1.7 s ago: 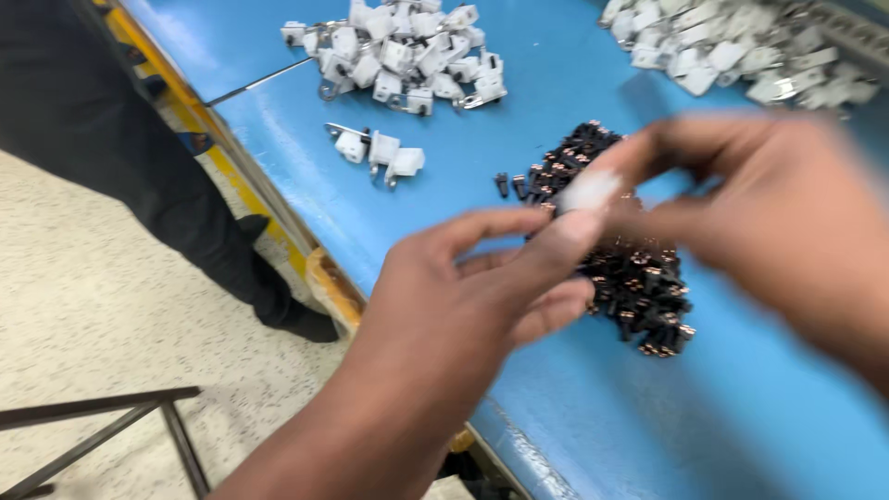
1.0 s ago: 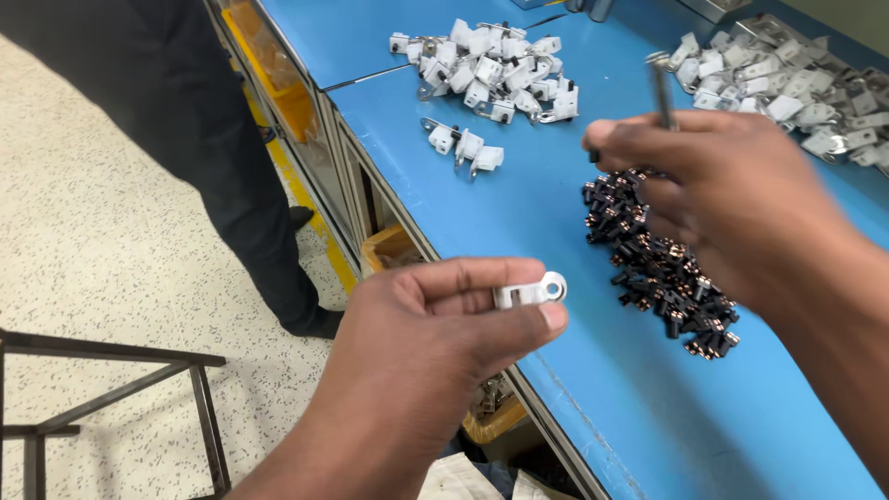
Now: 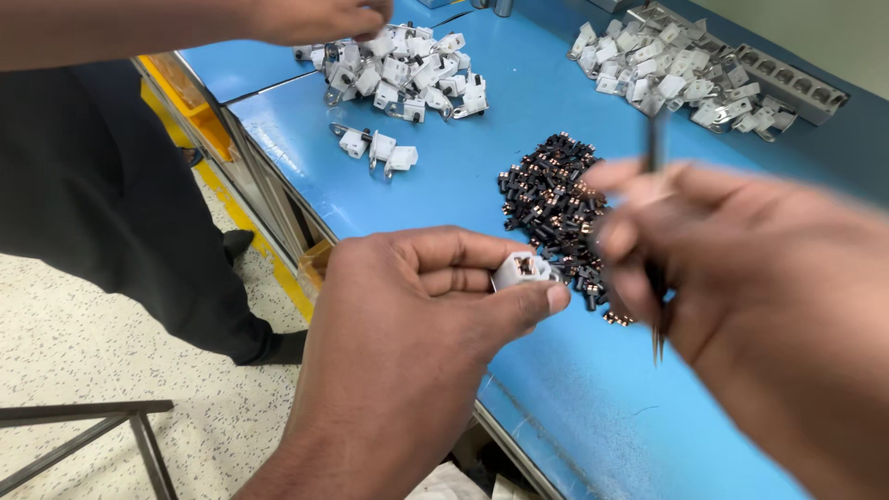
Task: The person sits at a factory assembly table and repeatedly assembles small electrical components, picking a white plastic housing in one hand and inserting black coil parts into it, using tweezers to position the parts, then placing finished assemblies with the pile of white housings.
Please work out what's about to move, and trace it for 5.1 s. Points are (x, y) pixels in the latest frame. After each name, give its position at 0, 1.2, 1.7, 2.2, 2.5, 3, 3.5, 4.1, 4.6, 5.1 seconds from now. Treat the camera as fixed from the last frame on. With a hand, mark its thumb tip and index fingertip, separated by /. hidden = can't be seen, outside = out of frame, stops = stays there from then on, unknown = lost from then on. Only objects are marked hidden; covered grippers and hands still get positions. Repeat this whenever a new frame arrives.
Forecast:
metal tweezers: (654, 222) (697, 165) (657, 163) (686, 97) (571, 242) (509, 139) (597, 169) (609, 152) (686, 130) (664, 127)
white plastic housing with metal tab: (522, 272) (583, 240) (563, 284) (429, 166) stops
white plastic housing with metal tab: hidden hidden hidden hidden (503, 267) (421, 300) (452, 265) (494, 272) (476, 261) (427, 178)
small black coil part: (524, 265) (582, 242) (562, 285) hidden hidden hidden hidden hidden hidden hidden
small black coil part: hidden hidden hidden hidden hidden (500, 180) (505, 206) (515, 266) hidden hidden
left hand: (567, 286)/(547, 270) (608, 269)/(606, 281) (594, 302)/(573, 310) (451, 142)/(431, 130) (549, 269)/(545, 269) (473, 310)/(454, 290) (502, 280)/(496, 268) (541, 303)/(525, 297) (496, 277)/(480, 278) (504, 211)/(475, 180)
right hand: (634, 182)/(604, 175) (774, 109)/(716, 106) (631, 169)/(601, 169) (648, 123)/(676, 136) (547, 286)/(540, 276) (509, 190)/(514, 171) (542, 258)/(559, 271) (645, 120)/(622, 127) (676, 120)/(663, 112) (626, 163)/(630, 164)

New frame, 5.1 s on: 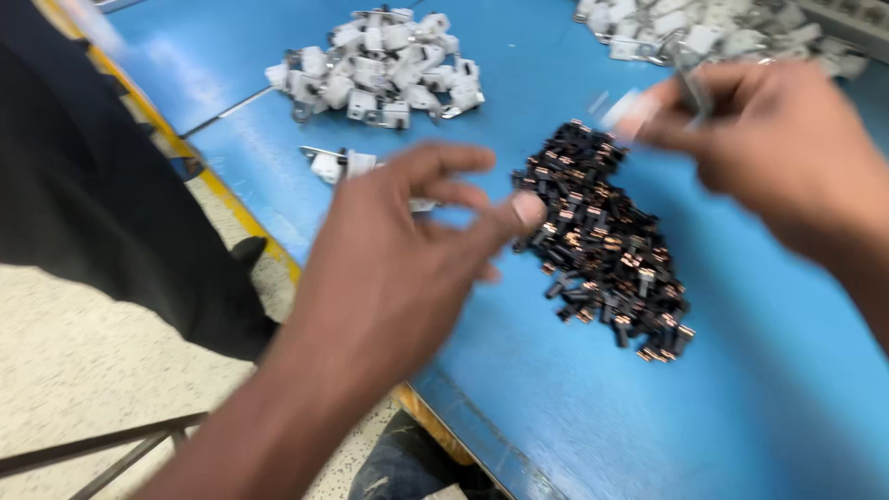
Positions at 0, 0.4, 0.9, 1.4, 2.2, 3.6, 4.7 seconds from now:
metal tweezers: (694, 94) (568, 210) (703, 173) (643, 335) outside (736, 243) outside
white plastic housing with metal tab: (628, 111) (460, 374) (481, 337) (532, 357) (584, 368) (603, 235) (611, 327)
small black coil part: hidden (527, 242) hidden hidden (611, 356) hidden (638, 318)
left hand: (507, 233)/(471, 191) (487, 374)/(474, 380) (526, 376)/(501, 335) (557, 383)/(562, 354) (650, 408)/(619, 381) (638, 263)/(621, 239) (655, 365)/(599, 324)
right hand: (650, 143)/(655, 142) (550, 260)/(556, 238) (542, 254)/(554, 246) (596, 350)/(596, 367) outside (666, 230)/(653, 253) outside

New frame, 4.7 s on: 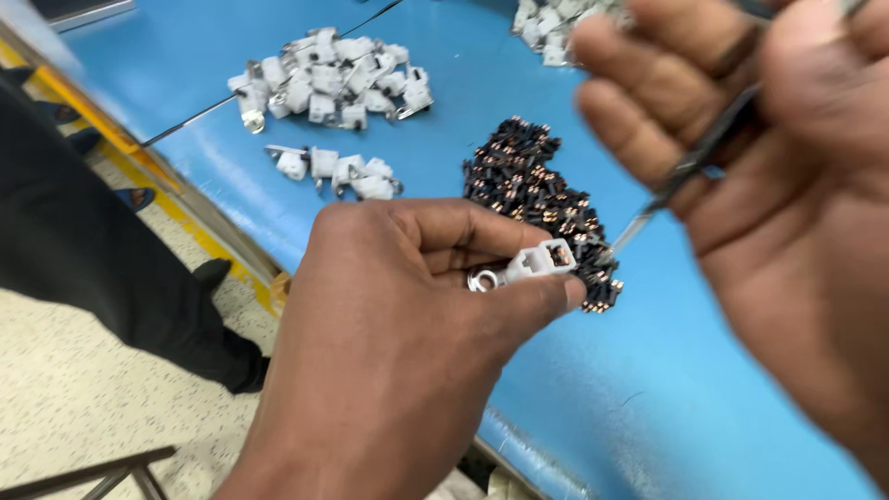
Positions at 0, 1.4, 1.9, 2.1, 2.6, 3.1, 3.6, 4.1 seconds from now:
metal tweezers: (722, 128) (605, 168) (456, 165) (560, 104) (643, 212) (668, 185) (633, 243) (637, 170)
white plastic housing with metal tab: (539, 262) (388, 156) stops
white plastic housing with metal tab: hidden (538, 220) (407, 342) (415, 308) (491, 296) (511, 285) (479, 319) (525, 303)
small black coil part: hidden hidden hidden (478, 145) (510, 278) (531, 261) (495, 312) (545, 295)
left hand: (573, 286)/(533, 267) (498, 258)/(467, 227) (436, 355)/(423, 358) (454, 329)/(441, 329) (541, 299)/(545, 294) (544, 316)/(530, 299) (522, 344)/(492, 344) (552, 341)/(520, 337)
right hand: (790, 26)/outside (559, 247)/(557, 225) (465, 204)/(467, 187) (493, 154)/(508, 155) (561, 272)/(558, 244) (566, 239)/(557, 210) (598, 189)/(594, 187) (684, 129)/(662, 119)

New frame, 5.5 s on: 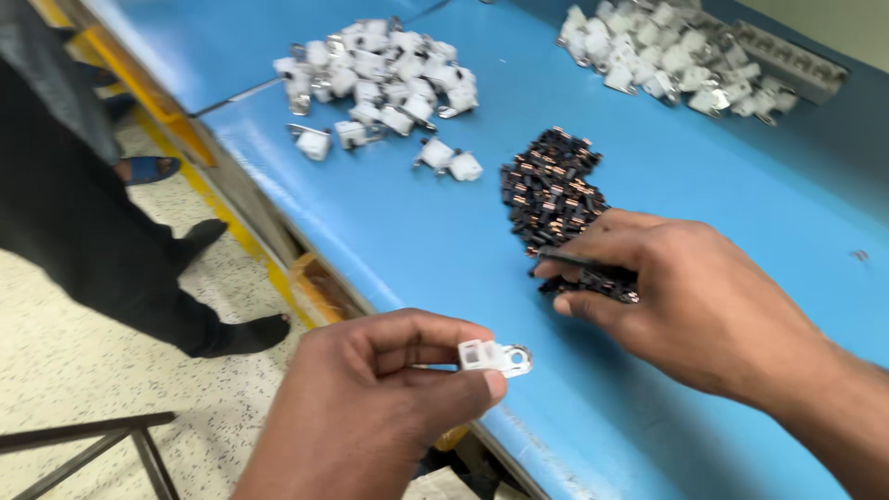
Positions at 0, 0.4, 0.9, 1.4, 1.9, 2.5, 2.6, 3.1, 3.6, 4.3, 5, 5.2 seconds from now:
metal tweezers: (590, 267) (609, 241) (717, 292) (743, 217) (722, 183) (642, 72) (632, 62) (596, 204) (613, 167) (724, 191) (701, 209) (723, 101)
white plastic housing with metal tab: (488, 357) (502, 348) (562, 294) (577, 315) (580, 310) (449, 211) stops
white plastic housing with metal tab: hidden hidden hidden hidden hidden (614, 81) (612, 77) (479, 323) (481, 305) (562, 334) (556, 333) (460, 243)
small black coil part: hidden (534, 272) (576, 254) (584, 312) (583, 304) (435, 219) (435, 219) (435, 219) (435, 219) (435, 219) (435, 219) hidden
small black coil part: hidden hidden hidden hidden hidden hidden hidden hidden (523, 227) (569, 329) hidden hidden
left hand: (497, 379)/(484, 356) (534, 361)/(516, 350) (587, 304)/(570, 280) (600, 337)/(583, 331) (584, 348)/(564, 333) (435, 175)/(422, 141) (453, 177)/(440, 157) (514, 329)/(498, 332) (505, 340)/(486, 349) (601, 367)/(587, 361) (594, 350)/(564, 353) (470, 254)/(441, 265)
right hand: (563, 303)/(549, 269) (550, 274)/(552, 253) (623, 296)/(638, 264) (775, 135)/(707, 131) (790, 121)/(737, 117) (610, 100)/(632, 87) (604, 92)/(628, 86) (560, 254)/(566, 242) (532, 220)/(550, 228) (776, 60)/(731, 63) (734, 177)/(718, 158) (689, 119)/(697, 131)

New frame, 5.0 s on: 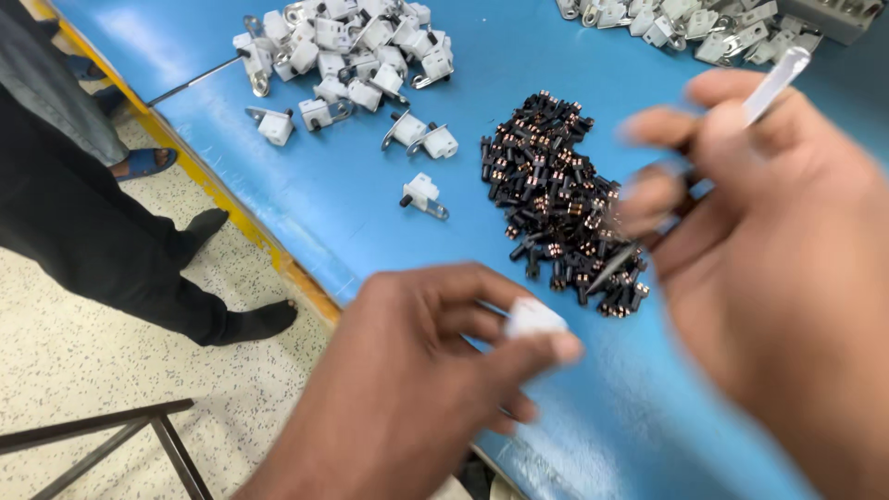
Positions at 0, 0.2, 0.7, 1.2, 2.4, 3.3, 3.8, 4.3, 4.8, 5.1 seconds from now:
metal tweezers: (697, 174) (735, 46) (719, 113) (567, 220) (639, 251) (715, 259) (641, 284) (614, 293) (562, 177) (606, 184)
white plastic housing with metal tab: (533, 321) (438, 224) (423, 187) (409, 149) stops
white plastic housing with metal tab: hidden hidden (672, 105) (400, 364) (453, 353) (503, 377) (390, 205) (363, 196) stops
white plastic housing with metal tab: hidden hidden hidden hidden hidden hidden hidden (514, 332) (425, 391) (449, 354)
small black coil part: hidden hidden hidden hidden hidden hidden hidden hidden (525, 257) (478, 286)
left hand: (572, 340)/(544, 341) (447, 236)/(419, 248) (516, 208)/(492, 159) (465, 362)/(442, 345) (500, 301)/(491, 281) (585, 321)/(572, 308) (400, 181)/(380, 180) (569, 341)/(555, 333) (498, 378)/(480, 381) (518, 360)/(495, 367)
right hand: (735, 135)/(717, 113) (695, 71)/(706, 84) (699, 129)/(675, 166) (542, 276)/(555, 238) (571, 272)/(571, 289) (561, 188)/(546, 162) (684, 53)/(703, 30) (564, 349)/(552, 331) (537, 226)/(535, 209) (517, 257)/(530, 234)

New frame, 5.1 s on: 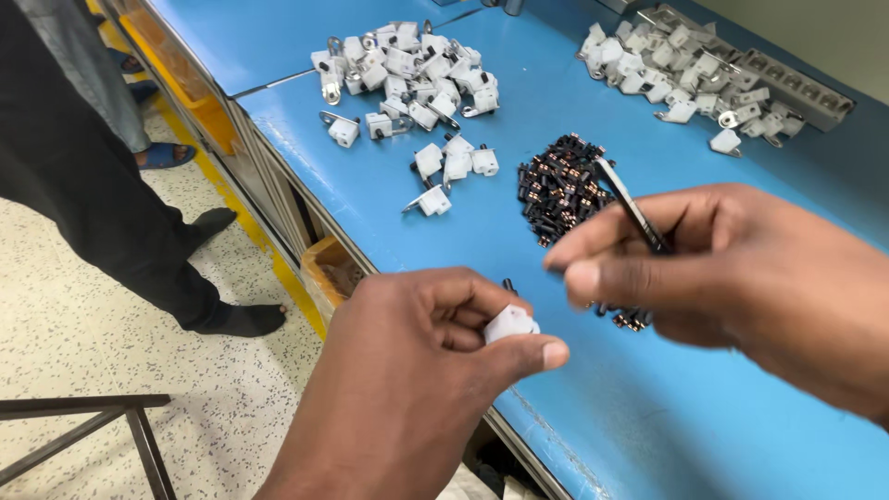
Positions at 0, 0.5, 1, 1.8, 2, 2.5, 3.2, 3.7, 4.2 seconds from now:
metal tweezers: (636, 215) (584, 245) (697, 166) (750, 120) (730, 129) (563, 295) (625, 252) (598, 269) (700, 196)
white plastic housing with metal tab: (510, 326) (527, 334) (556, 314) (459, 236) (427, 164) (437, 177) stops
white plastic housing with metal tab: (725, 142) (725, 142) (725, 142) (725, 142) (730, 143) (496, 368) (533, 320) (542, 314) (594, 319)
small black coil part: (510, 286) (510, 286) (510, 286) (510, 286) (510, 286) (510, 286) (531, 299) (556, 305) (583, 313)
small black coil part: (553, 268) (553, 288) (552, 312) hidden hidden hidden hidden hidden hidden
left hand: (548, 354)/(523, 363) (576, 363)/(556, 345) (596, 353)/(573, 346) (467, 259)/(455, 258) (460, 181)/(428, 154) (495, 368)/(472, 357) (555, 313)/(539, 292) (550, 304)/(552, 282) (598, 349)/(563, 342)
right hand: (553, 267)/(562, 253) (533, 319)/(581, 320) (712, 95)/(662, 120) (723, 169)/(731, 161) (709, 162)/(713, 142) (544, 338)/(535, 326) (587, 287)/(564, 317) (568, 301)/(582, 325) (721, 155)/(685, 147)

